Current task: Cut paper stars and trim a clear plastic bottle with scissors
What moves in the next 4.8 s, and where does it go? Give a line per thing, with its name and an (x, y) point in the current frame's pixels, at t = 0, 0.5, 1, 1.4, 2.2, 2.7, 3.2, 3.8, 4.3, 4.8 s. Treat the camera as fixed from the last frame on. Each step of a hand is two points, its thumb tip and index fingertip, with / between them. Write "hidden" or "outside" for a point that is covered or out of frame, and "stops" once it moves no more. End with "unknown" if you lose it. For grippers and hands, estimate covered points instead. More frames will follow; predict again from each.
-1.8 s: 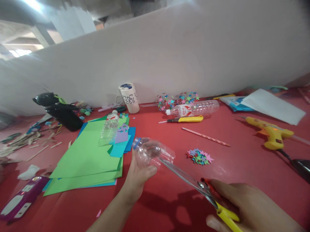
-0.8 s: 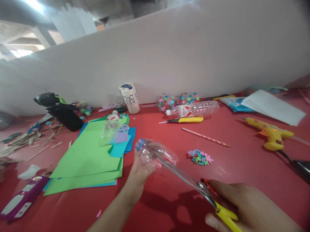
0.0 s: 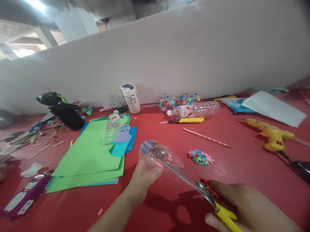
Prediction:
cut clear plastic bottle top with blue neck ring: (160, 157) (160, 156) (162, 158) (161, 158) (162, 157) (163, 158) (163, 158) (140, 134) (142, 144) (141, 139)
yellow-handled scissors: (204, 190) (204, 190) (203, 190) (203, 189) hidden hidden (201, 188) (198, 161) (194, 173) (192, 175)
left hand: (160, 167)/(156, 145) (160, 166)/(154, 144) (164, 171)/(156, 145) (165, 172)/(155, 145) (164, 170)/(156, 146) (166, 170)/(159, 144) (165, 171)/(158, 145) (136, 137)/(135, 123) (137, 148)/(137, 130) (137, 146)/(137, 128)
right hand: (199, 212)/(213, 207) (195, 209)/(219, 213) (196, 209)/(216, 213) (197, 211)/(220, 215) unknown

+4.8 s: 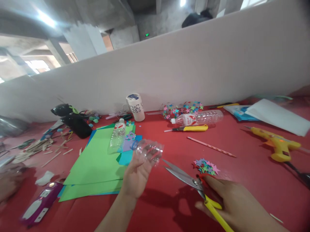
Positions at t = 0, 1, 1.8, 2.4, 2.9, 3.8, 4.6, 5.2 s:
cut clear plastic bottle top with blue neck ring: (148, 150) (157, 155) (157, 155) (160, 157) (160, 158) (163, 160) (166, 162) (167, 162)
yellow-handled scissors: (199, 186) (203, 191) stops
left hand: (145, 158)/(144, 138) (157, 165)/(149, 142) (157, 164)/(150, 140) (162, 169)/(154, 143) (163, 170)/(154, 144) (168, 173)/(158, 147) (170, 177)/(165, 153) (171, 178)/(168, 156)
right hand: (194, 198)/(207, 199) (198, 204)/(212, 205) (196, 205)/(214, 209) (199, 207)/(210, 207) (196, 204)/(215, 208) (197, 208)/(214, 211) (198, 206)/(212, 209) (197, 205)/(213, 209)

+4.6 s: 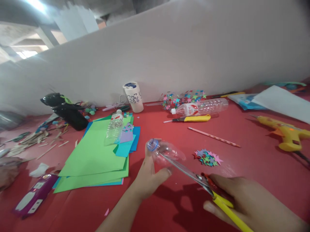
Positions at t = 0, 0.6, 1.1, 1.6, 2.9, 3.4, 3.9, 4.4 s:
cut clear plastic bottle top with blue neck ring: (165, 153) (166, 153) (166, 153) (151, 142) (155, 145) (154, 145) (154, 145) (157, 146)
yellow-handled scissors: (203, 182) (204, 181) (204, 181) (206, 175) (206, 181) stops
left hand: (169, 168)/(164, 144) (170, 169)/(167, 147) (171, 168)/(166, 145) (143, 139)/(145, 128) (152, 150)/(144, 132) (150, 149)/(144, 131) (151, 150)/(143, 132) (157, 152)/(151, 136)
right hand: (198, 197)/(213, 200) (198, 197)/(214, 199) (197, 197)/(214, 201) (203, 194)/(216, 192) (199, 196)/(216, 201) (199, 196)/(215, 200) (200, 194)/(220, 201) (201, 197)/(214, 198)

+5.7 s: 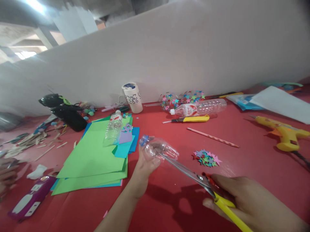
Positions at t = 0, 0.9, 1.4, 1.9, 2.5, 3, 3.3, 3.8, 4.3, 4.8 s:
cut clear plastic bottle top with blue neck ring: (158, 149) (160, 151) (162, 153) (162, 153) (163, 153) (157, 149) (147, 142) (151, 144) stops
left hand: (160, 157)/(153, 138) (164, 162)/(154, 138) (166, 164)/(161, 144) (166, 163)/(162, 145) (166, 165)/(164, 146) (157, 156)/(149, 135) (148, 153)/(141, 131) (152, 151)/(142, 130) stops
right hand: (196, 196)/(213, 201) (198, 199)/(218, 204) (198, 199)/(214, 203) (197, 197)/(215, 202) (197, 196)/(215, 201) (197, 196)/(210, 195) unknown

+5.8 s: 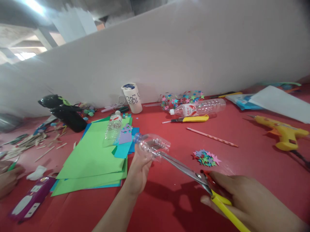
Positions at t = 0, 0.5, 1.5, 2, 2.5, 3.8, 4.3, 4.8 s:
cut clear plastic bottle top with blue neck ring: (152, 146) (152, 145) (155, 147) (159, 150) (159, 150) (164, 154) stops
left hand: (152, 152)/(143, 132) (153, 154)/(144, 133) (159, 158)/(150, 138) (163, 161)/(152, 138) (162, 161)/(150, 136) (169, 167)/(161, 144) (169, 169)/(162, 144) (168, 168)/(162, 149)

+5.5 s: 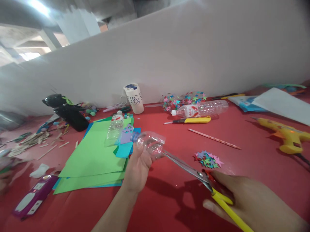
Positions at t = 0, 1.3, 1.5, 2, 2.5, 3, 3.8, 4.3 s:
cut clear plastic bottle top with blue neck ring: (149, 143) (154, 145) (154, 145) (155, 146) (154, 145) (157, 147) (159, 148) (162, 150)
left hand: (143, 141)/(148, 135) (153, 148)/(147, 134) (154, 148)/(148, 134) (155, 149)/(148, 134) (155, 149)/(147, 132) (156, 153)/(149, 135) (159, 155)/(152, 138) (162, 156)/(154, 139)
right hand: (201, 194)/(211, 194) (200, 196)/(215, 200) (198, 194)/(214, 199) (198, 195)/(215, 199) (199, 196)/(215, 200) (199, 198)/(212, 200) (200, 200)/(216, 203) (198, 200)/(215, 203)

